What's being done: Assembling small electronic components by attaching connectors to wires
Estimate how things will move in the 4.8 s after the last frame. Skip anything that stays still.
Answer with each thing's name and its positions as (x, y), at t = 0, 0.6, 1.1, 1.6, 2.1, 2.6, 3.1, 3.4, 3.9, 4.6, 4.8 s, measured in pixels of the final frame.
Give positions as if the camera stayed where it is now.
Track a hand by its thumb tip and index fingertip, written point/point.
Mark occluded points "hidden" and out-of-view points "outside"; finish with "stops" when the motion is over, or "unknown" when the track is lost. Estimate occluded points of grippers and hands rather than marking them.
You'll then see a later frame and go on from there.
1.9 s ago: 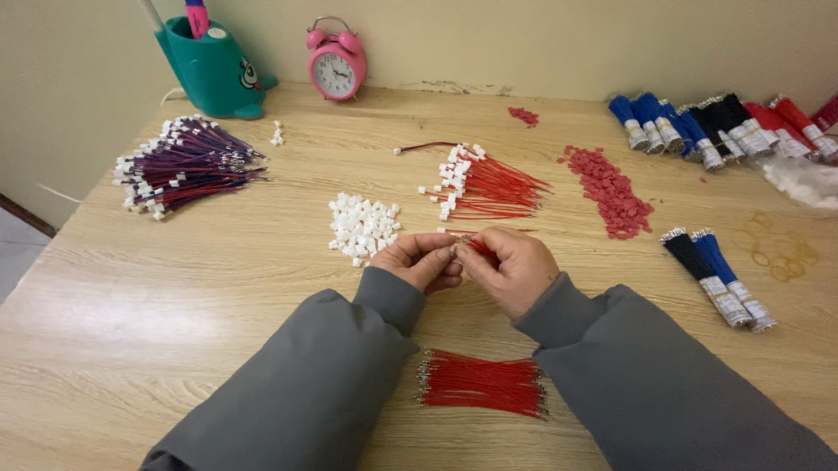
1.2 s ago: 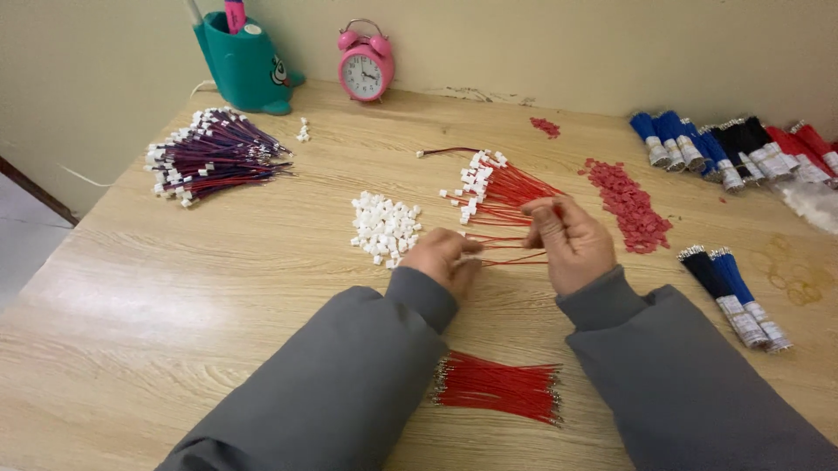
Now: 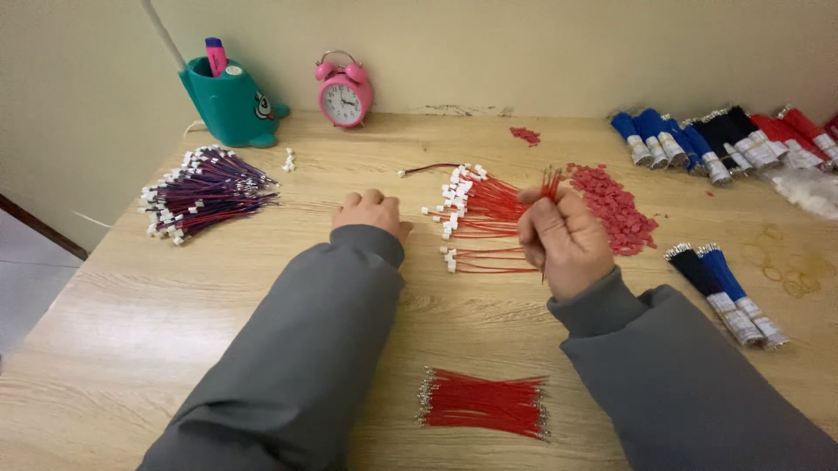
bunch of red wires: (549, 203) (488, 239) (480, 251) (495, 251) (498, 249) (496, 250) (488, 253) (483, 258) (506, 254) (485, 263) (482, 257)
white connector: hidden (443, 234) (445, 243) (448, 251) (451, 259) (454, 263) (452, 262) (454, 262) (454, 262) hidden hidden
left hand: (407, 226)/(394, 207) (448, 244)/(451, 228) (451, 253)/(453, 248) (446, 259)/(456, 242) (452, 264)/(454, 248) (455, 267)/(458, 250) (454, 266)/(458, 251) (454, 266)/(458, 250) (455, 266)/(458, 253) (418, 251)/(427, 226) (434, 241)/(435, 222)
right hand: (540, 200)/(518, 200) (485, 241)/(476, 255) (469, 259)/(466, 262) (470, 262)/(472, 257) (474, 260)/(475, 259) (474, 265)/(478, 264) (470, 265)/(476, 266) (472, 267)/(477, 264) (484, 253)/(485, 249) (477, 257)/(466, 258) (476, 263)/(465, 263)

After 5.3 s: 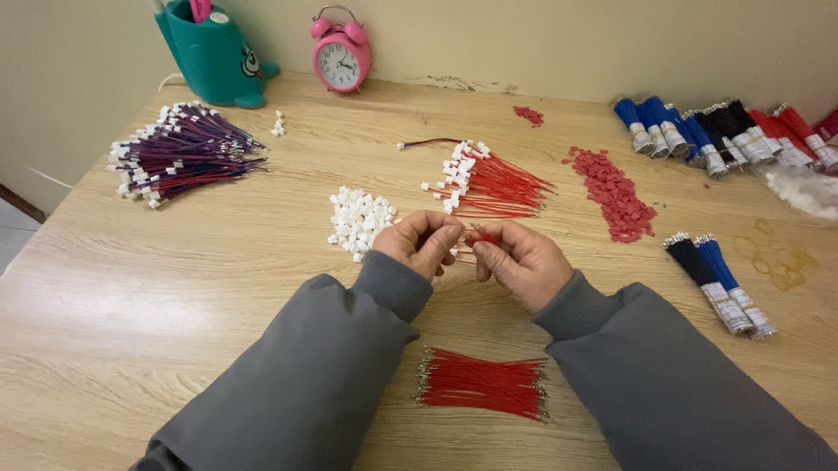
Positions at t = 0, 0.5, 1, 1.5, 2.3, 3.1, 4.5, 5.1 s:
bunch of red wires: (484, 238) (507, 239) (503, 242) (502, 239) (502, 238) (489, 240) stops
left hand: (457, 229)/(458, 226) (335, 244)/(335, 227) (385, 263)/(383, 254) (437, 235)/(441, 225) (453, 238)/(461, 230) (457, 241)/(463, 233) (445, 234)/(451, 223) (449, 235)/(456, 227)
right hand: (476, 244)/(470, 239) (480, 248)/(486, 237) (474, 252)/(477, 244) (471, 243)/(473, 242) (479, 247)/(483, 243) (476, 244)/(484, 252) (479, 242)/(489, 247) (475, 247)/(480, 244)

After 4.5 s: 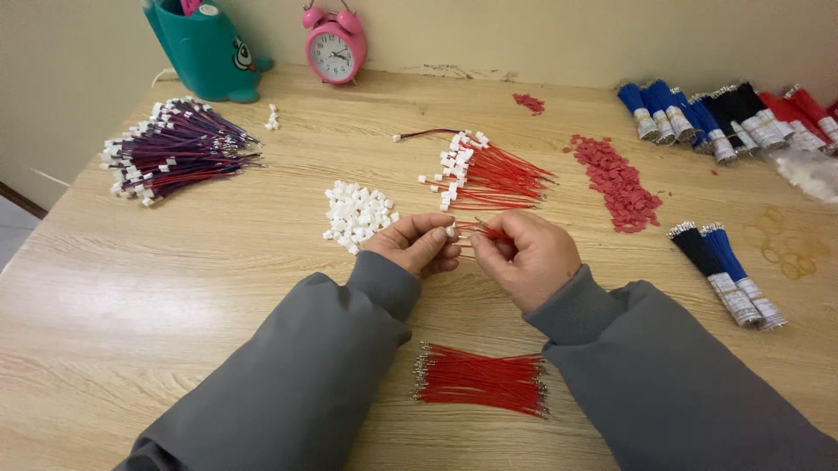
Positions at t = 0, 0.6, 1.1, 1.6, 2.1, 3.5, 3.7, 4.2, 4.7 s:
bunch of red wires: (492, 233) (486, 235) (488, 235) (490, 237) (493, 241) (524, 195) (511, 203) (510, 219) (508, 234)
white connector: (450, 230) (452, 234) (453, 235) (452, 236) (453, 237) (440, 251) (440, 251) (440, 251) hidden
single red wire: hidden hidden hidden hidden (469, 240) (488, 262) stops
left hand: (443, 231)/(449, 219) (446, 232)/(453, 223) (448, 235)/(456, 227) (446, 233)/(455, 226) (448, 235)/(455, 228) (371, 219)/(372, 203) (403, 237)/(404, 225) (411, 229)/(404, 222) (458, 239)/(462, 231)
right hand: (476, 239)/(487, 244) (473, 244)/(478, 240) (475, 239)/(477, 235) (476, 243)/(480, 241) (476, 245)/(479, 242) (517, 199)/(514, 205) (506, 208)/(502, 214) (494, 222)/(494, 224) (483, 238)/(484, 232)

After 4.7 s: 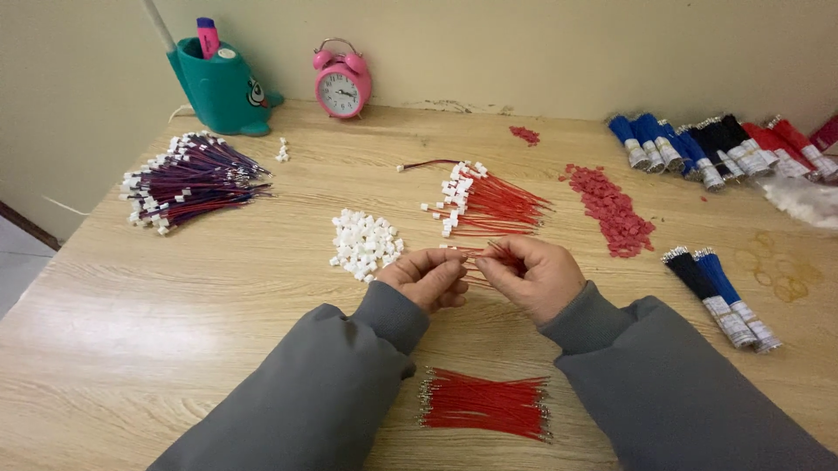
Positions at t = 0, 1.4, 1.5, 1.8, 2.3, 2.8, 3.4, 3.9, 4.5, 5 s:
bunch of red wires: (505, 259) (500, 265) (501, 266) (500, 265) (499, 266) (498, 260) (521, 222) (510, 240) (499, 259) (497, 264)
left hand: (458, 264)/(462, 256) (454, 271)/(452, 245) (455, 271)/(453, 244) (456, 271)/(452, 244) (459, 272)/(453, 247) (462, 271)/(456, 249) (376, 251)/(381, 232) (385, 280)/(385, 273) (427, 245)/(428, 244) (444, 257)/(449, 246)
right hand: (482, 263)/(483, 258) (477, 273)/(478, 269) (477, 274)/(477, 271) (482, 274)/(481, 272) (478, 274)/(480, 274) (474, 258)/(475, 257) (520, 227)/(505, 221) (502, 246)/(496, 242) (479, 268)/(479, 263) (473, 272)/(474, 269)

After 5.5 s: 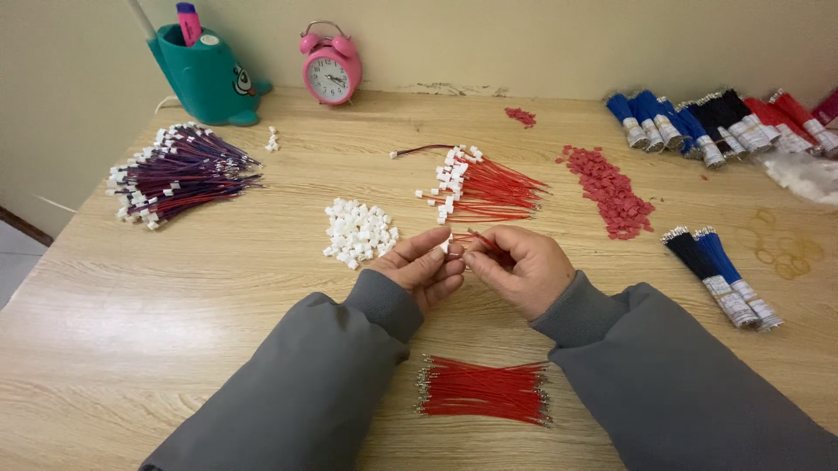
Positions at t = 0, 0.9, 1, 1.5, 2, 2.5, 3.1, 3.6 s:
bunch of red wires: (492, 249) (488, 248) (487, 248) (488, 251) (486, 248) (478, 257) (489, 236) (475, 246)
left hand: (441, 250)/(447, 233) (439, 248)/(443, 245) (438, 247)/(443, 242) (438, 247)/(447, 242) (439, 249)/(446, 244) (452, 255)/(454, 254) (439, 243)/(442, 240) (450, 251)/(451, 251)
right hand: (466, 259)/(468, 255) (470, 260)/(472, 255) (473, 257)/(473, 253) (471, 257)/(477, 263) (473, 258)/(477, 261) (465, 260)/(468, 263) (482, 243)/(476, 245) (470, 253)/(469, 257)

